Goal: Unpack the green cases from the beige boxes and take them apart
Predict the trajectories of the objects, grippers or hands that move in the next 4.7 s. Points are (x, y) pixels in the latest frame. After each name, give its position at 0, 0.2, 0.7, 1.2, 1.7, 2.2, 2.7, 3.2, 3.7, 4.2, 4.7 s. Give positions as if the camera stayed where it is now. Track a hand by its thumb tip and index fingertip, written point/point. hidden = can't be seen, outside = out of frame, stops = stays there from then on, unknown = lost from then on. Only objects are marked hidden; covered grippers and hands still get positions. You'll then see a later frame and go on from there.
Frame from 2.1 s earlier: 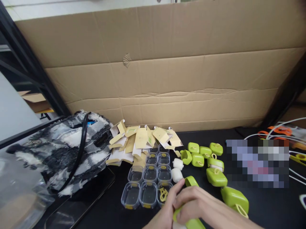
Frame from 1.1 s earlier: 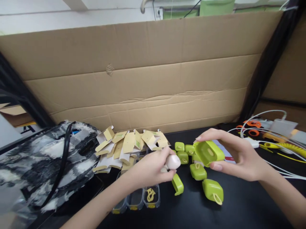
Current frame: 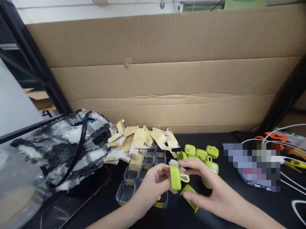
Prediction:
green case shell: (175, 177) (175, 182) (179, 189) (201, 175) (194, 178) stops
yellow loop strap: (185, 178) (185, 184) (174, 188) (162, 192) hidden hidden hidden hidden hidden hidden hidden
green case shell: (190, 150) (190, 150) (190, 150) (190, 150) (190, 150) (190, 149) (191, 139) (182, 193) (183, 209) (180, 207) (203, 180)
pale pink capsule: hidden hidden hidden hidden hidden hidden (186, 142) (173, 194) (175, 214) (176, 218) (167, 202)
left hand: (186, 180)/(180, 177) (184, 187)/(178, 180) (186, 193)/(184, 186) (160, 188)/(163, 190) (161, 186)/(165, 185) (163, 178)/(166, 178) (165, 170)/(162, 154) (178, 206)/(177, 167) (183, 226)/(171, 170) outside/(166, 169) (169, 221)/(168, 170)
right hand: (187, 194)/(180, 171) (186, 187)/(183, 185) (185, 210)/(180, 184) (205, 181)/(193, 167) (198, 169)/(191, 164) (186, 147)/(185, 144) (193, 134)/(192, 139) (181, 213)/(173, 174) (183, 221)/(165, 203) (186, 221)/(162, 206) (199, 193)/(193, 169)

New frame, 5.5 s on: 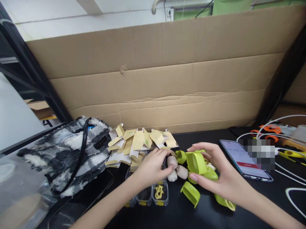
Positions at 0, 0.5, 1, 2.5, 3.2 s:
green case shell: (197, 163) (172, 178) (173, 185) (184, 147) (185, 148)
yellow loop strap: hidden (182, 175) (180, 182) hidden hidden
left hand: (172, 165)/(175, 156) (180, 186)/(176, 176) (178, 192)/(174, 183) (160, 193)/(162, 192) (159, 187)/(167, 183)
right hand: (191, 171)/(193, 149) (185, 191)/(176, 171) (185, 185)/(179, 187) (184, 148)/(183, 145) (190, 157)/(191, 157)

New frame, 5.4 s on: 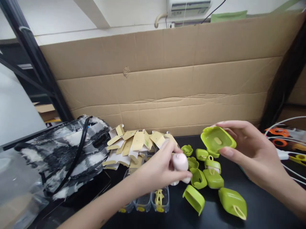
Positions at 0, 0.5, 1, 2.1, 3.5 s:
green case shell: (218, 140) (209, 146) (187, 181) (179, 196) (190, 158)
pale pink capsule: (180, 162) (181, 157) (182, 153) stops
yellow loop strap: hidden hidden (196, 178) (189, 199) hidden
left hand: (192, 177)/(181, 161) (190, 155)/(187, 152) (189, 181)/(188, 185) (183, 201)/(183, 197) (159, 169)/(161, 172)
right hand: (216, 147)/(218, 129) (207, 150)/(206, 135) (182, 193)/(179, 170) (188, 215)/(181, 193) (215, 168)/(218, 175)

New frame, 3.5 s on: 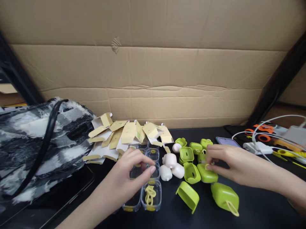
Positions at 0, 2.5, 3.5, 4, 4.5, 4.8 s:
green case shell: (207, 173) (229, 183) hidden hidden (178, 203) (199, 199)
pale pink capsule: hidden (170, 214) hidden hidden hidden (169, 192)
yellow loop strap: (208, 167) hidden hidden hidden (191, 208) (174, 199)
left hand: (151, 167)/(153, 169) outside/(173, 199) unknown
right hand: (211, 165)/(214, 171) (230, 195)/(222, 155) (202, 184)/(185, 175) unknown

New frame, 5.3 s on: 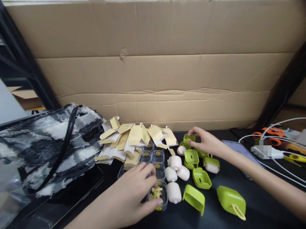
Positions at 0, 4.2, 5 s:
green case shell: (189, 139) (186, 144) (186, 144)
green case shell: (231, 201) (207, 208) (181, 144)
white capsule: hidden (152, 194) (154, 172)
yellow loop strap: (239, 212) (179, 199) hidden
left hand: (157, 199)/(156, 195) (176, 202)/(172, 204) (160, 183)/(156, 167)
right hand: (188, 140)/(189, 136) (208, 206)/(205, 175) (184, 150)/(182, 151)

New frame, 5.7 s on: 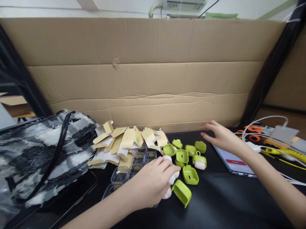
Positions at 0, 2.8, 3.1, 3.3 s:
green case shell: (201, 146) (209, 174) (209, 178) (209, 166)
pale pink capsule: hidden (159, 211) (158, 193) (159, 185)
yellow loop strap: hidden (219, 173) (218, 169) (218, 167)
left hand: (167, 181)/(179, 176) (163, 224)/(164, 203) (163, 209)/(164, 185) (163, 198)/(162, 174)
right hand: (202, 134)/(198, 132) (208, 186)/(198, 168) (212, 184)/(198, 169) (206, 173)/(202, 162)

